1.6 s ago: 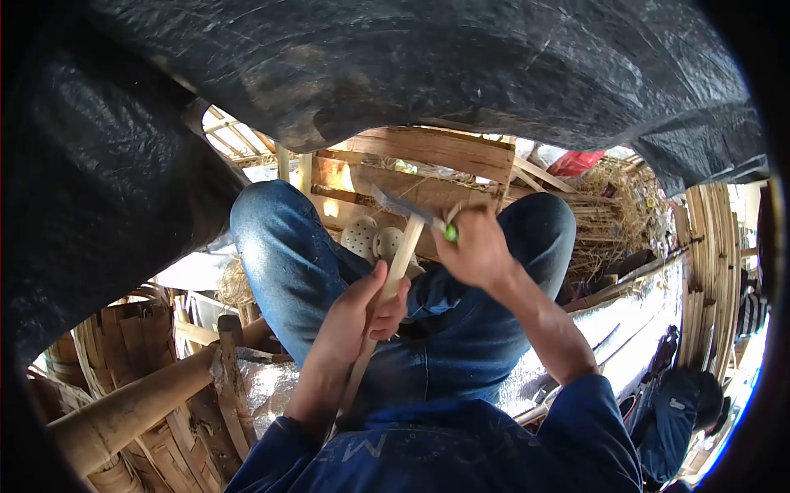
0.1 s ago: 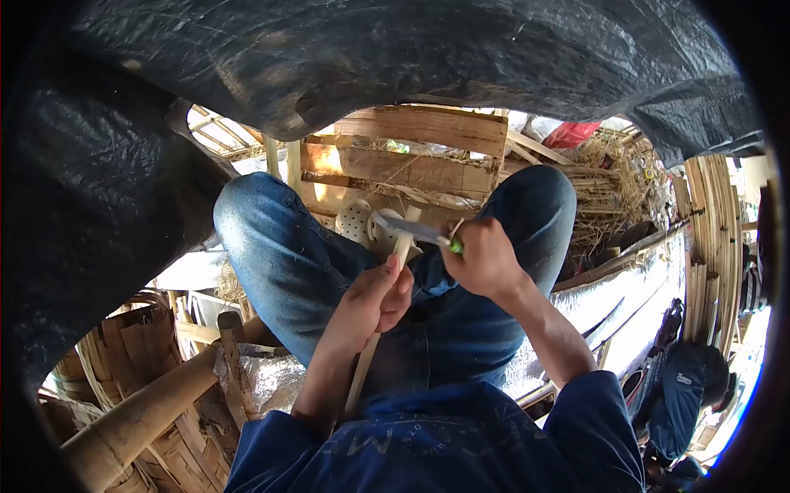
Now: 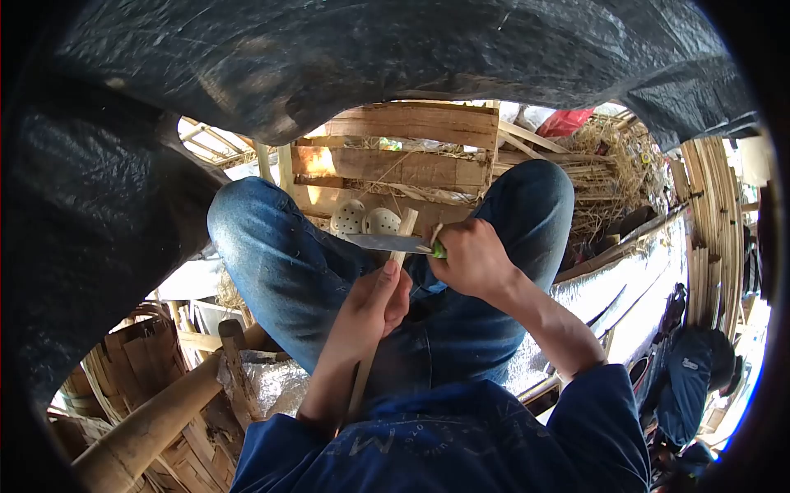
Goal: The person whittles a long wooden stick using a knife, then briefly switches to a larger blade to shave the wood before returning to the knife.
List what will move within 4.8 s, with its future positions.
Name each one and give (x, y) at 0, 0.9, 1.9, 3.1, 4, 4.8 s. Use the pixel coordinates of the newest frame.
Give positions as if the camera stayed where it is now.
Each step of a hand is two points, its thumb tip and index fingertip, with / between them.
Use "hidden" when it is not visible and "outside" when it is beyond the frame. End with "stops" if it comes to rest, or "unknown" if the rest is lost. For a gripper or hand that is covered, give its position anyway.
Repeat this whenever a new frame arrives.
long wooden stick: (381, 308) (386, 314) (394, 309) (386, 317) (387, 300) (405, 318)
green-handled knife: (405, 245) (455, 145) (445, 149) (429, 166) (454, 169) (460, 162)
left hand: (390, 256)/(401, 298) (396, 256)/(399, 288) (415, 278)/(423, 293) (400, 274)/(407, 296) (393, 258)/(402, 272) (413, 278)/(411, 310)
right hand: (431, 248)/(441, 245) (442, 176)/(447, 185) (448, 186)/(460, 186) (444, 181)/(450, 190) (457, 185)/(466, 194) (456, 178)/(463, 192)

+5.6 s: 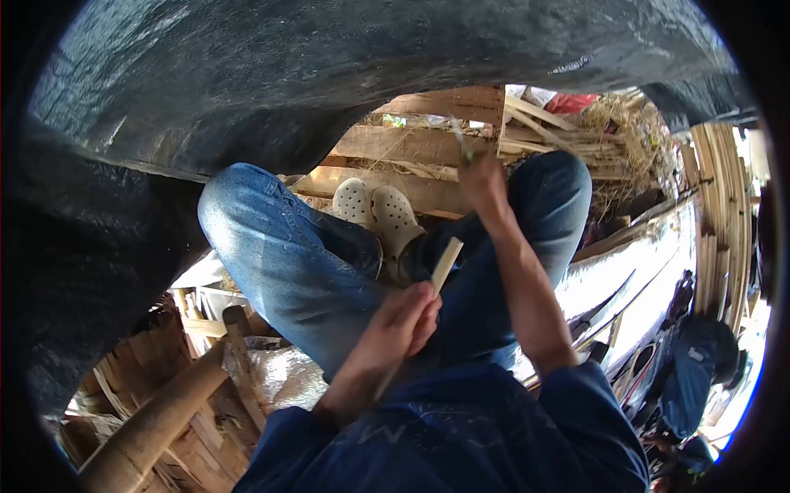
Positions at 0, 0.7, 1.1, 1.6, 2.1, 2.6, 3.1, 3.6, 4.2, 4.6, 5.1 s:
long wooden stick: (416, 316) (405, 264) (372, 290) (397, 261) (391, 266) (387, 259) (390, 263) (395, 253) (394, 255) (466, 260) (416, 232)
green-handled knife: (462, 142) (609, 262) (400, 230) (400, 252) (403, 229) (411, 184) (484, 131) (404, 263) (485, 138) (614, 139) (620, 183)
left hand: (398, 264)/(406, 290) (411, 229)/(441, 228) (377, 295)/(385, 289) (404, 261)/(410, 267) (391, 279)/(396, 287) (389, 271)/(390, 272) (389, 273)/(395, 283) (383, 269)/(393, 293) (384, 266)/(396, 290) (407, 322)/(410, 326) (322, 261)/(304, 276)
right hand: (450, 174)/(455, 178) (587, 267)/(578, 280) (418, 252)/(428, 238) (420, 259)/(425, 242) (426, 233)/(433, 221) (440, 193)/(441, 189) (477, 132)/(487, 140) (425, 255)/(424, 246) (475, 144)/(464, 155) (595, 128)/(582, 129) (632, 192)/(618, 193)

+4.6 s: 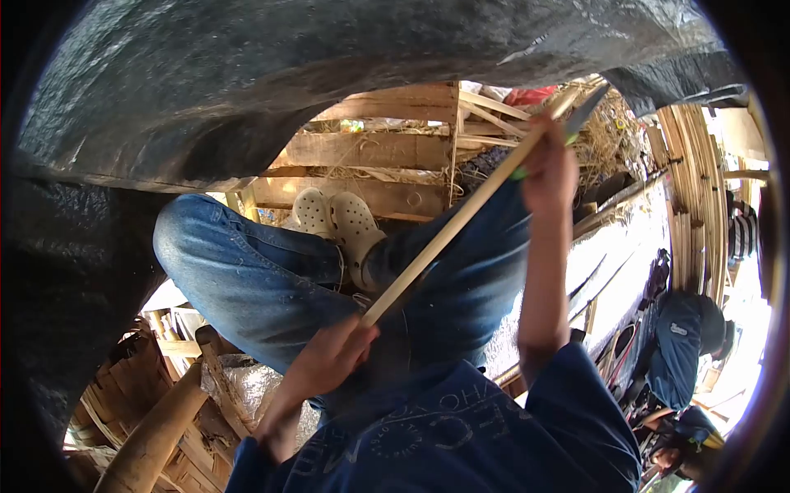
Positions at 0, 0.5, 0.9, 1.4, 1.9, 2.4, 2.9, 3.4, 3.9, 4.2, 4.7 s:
long wooden stick: (422, 261) (369, 237) (382, 252) (379, 256) (381, 257) (412, 241) (439, 234) (419, 242) (403, 250) (411, 248) (402, 255)
green-handled knife: (573, 126) (582, 170) (557, 188) (499, 208) (441, 230) (471, 216) (438, 234) (492, 212) (448, 231) (423, 255) (462, 236)
left hand: (369, 329)/(373, 332) (276, 274)/(261, 291) (321, 278)/(300, 270) (325, 279)/(309, 269) (324, 278)/(311, 269) (330, 277)/(316, 270) (321, 283)/(314, 267) (308, 279)/(298, 271) (315, 283)/(308, 276) (288, 295)/(279, 283) (252, 307)/(249, 297)
right hand: (552, 116)/(537, 117) (595, 178)/(580, 180) (562, 193)/(542, 204) (494, 235)/(483, 242) (448, 251)/(439, 256) (472, 234)/(462, 247) (461, 255)/(451, 267) (496, 241)/(476, 256) (458, 251)/(452, 259) (438, 272)/(435, 281) (466, 262)/(456, 274)

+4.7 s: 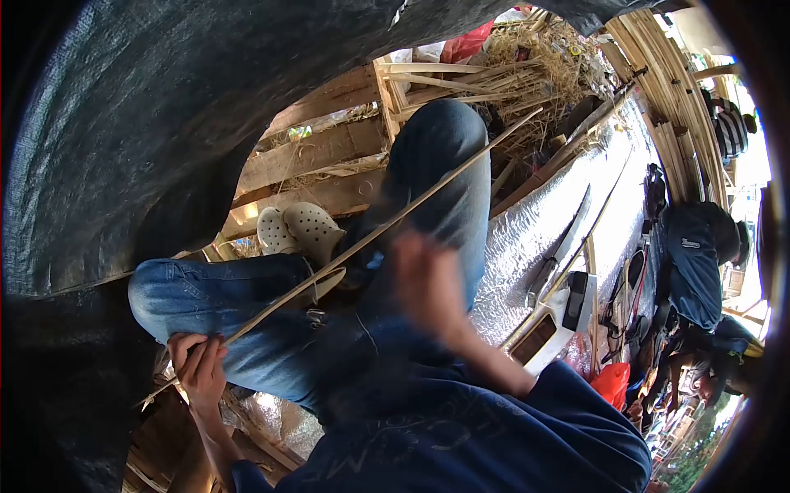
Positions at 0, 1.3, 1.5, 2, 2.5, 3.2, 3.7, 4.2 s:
long wooden stick: (346, 255) (345, 251) (347, 254) (324, 272) (319, 281) (336, 276) (351, 241) (347, 245)
green-handled knife: (389, 222) (456, 180) (469, 181) (353, 247) (415, 192) (300, 287) (356, 244) (430, 183)
left hand: (221, 344)/(215, 336) (221, 341)/(214, 336) (228, 341)/(220, 338) (265, 318)/(254, 310) (216, 369)/(199, 355) (245, 347)/(237, 346) (265, 308)/(254, 302) (268, 311)/(257, 298)
right hand: (398, 248)/(396, 263) (461, 205)/(452, 233) (473, 198)/(457, 227) (366, 260)/(365, 278) (424, 201)/(416, 236) (329, 301)/(336, 320) (373, 265)/(377, 278) (409, 219)/(405, 239)

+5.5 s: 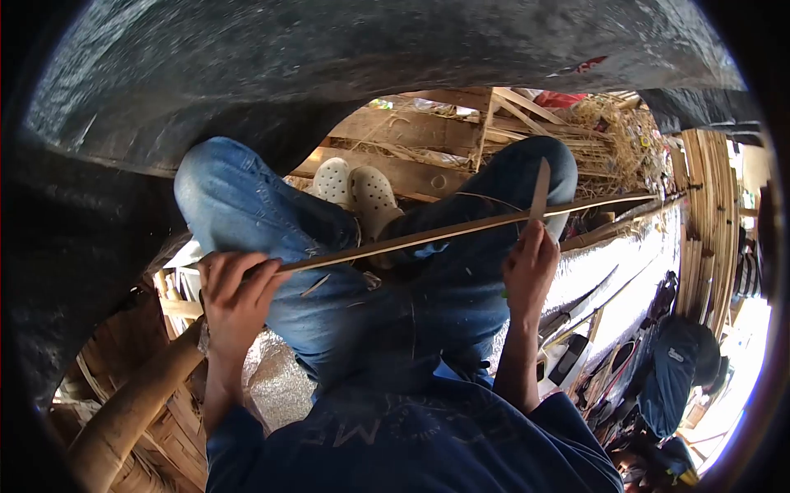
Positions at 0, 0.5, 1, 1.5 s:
long wooden stick: (405, 242) (382, 246) (425, 227) (431, 226)
green-handled knife: (538, 207) (438, 223) (473, 207) (565, 203)
left hand: (281, 274)/(274, 260) (312, 268)/(303, 257) (317, 266)/(310, 248) (224, 298)/(219, 281)
right hand: (543, 222)/(518, 239) (433, 244)/(429, 263) (477, 228)/(457, 248) (542, 221)/(555, 207)

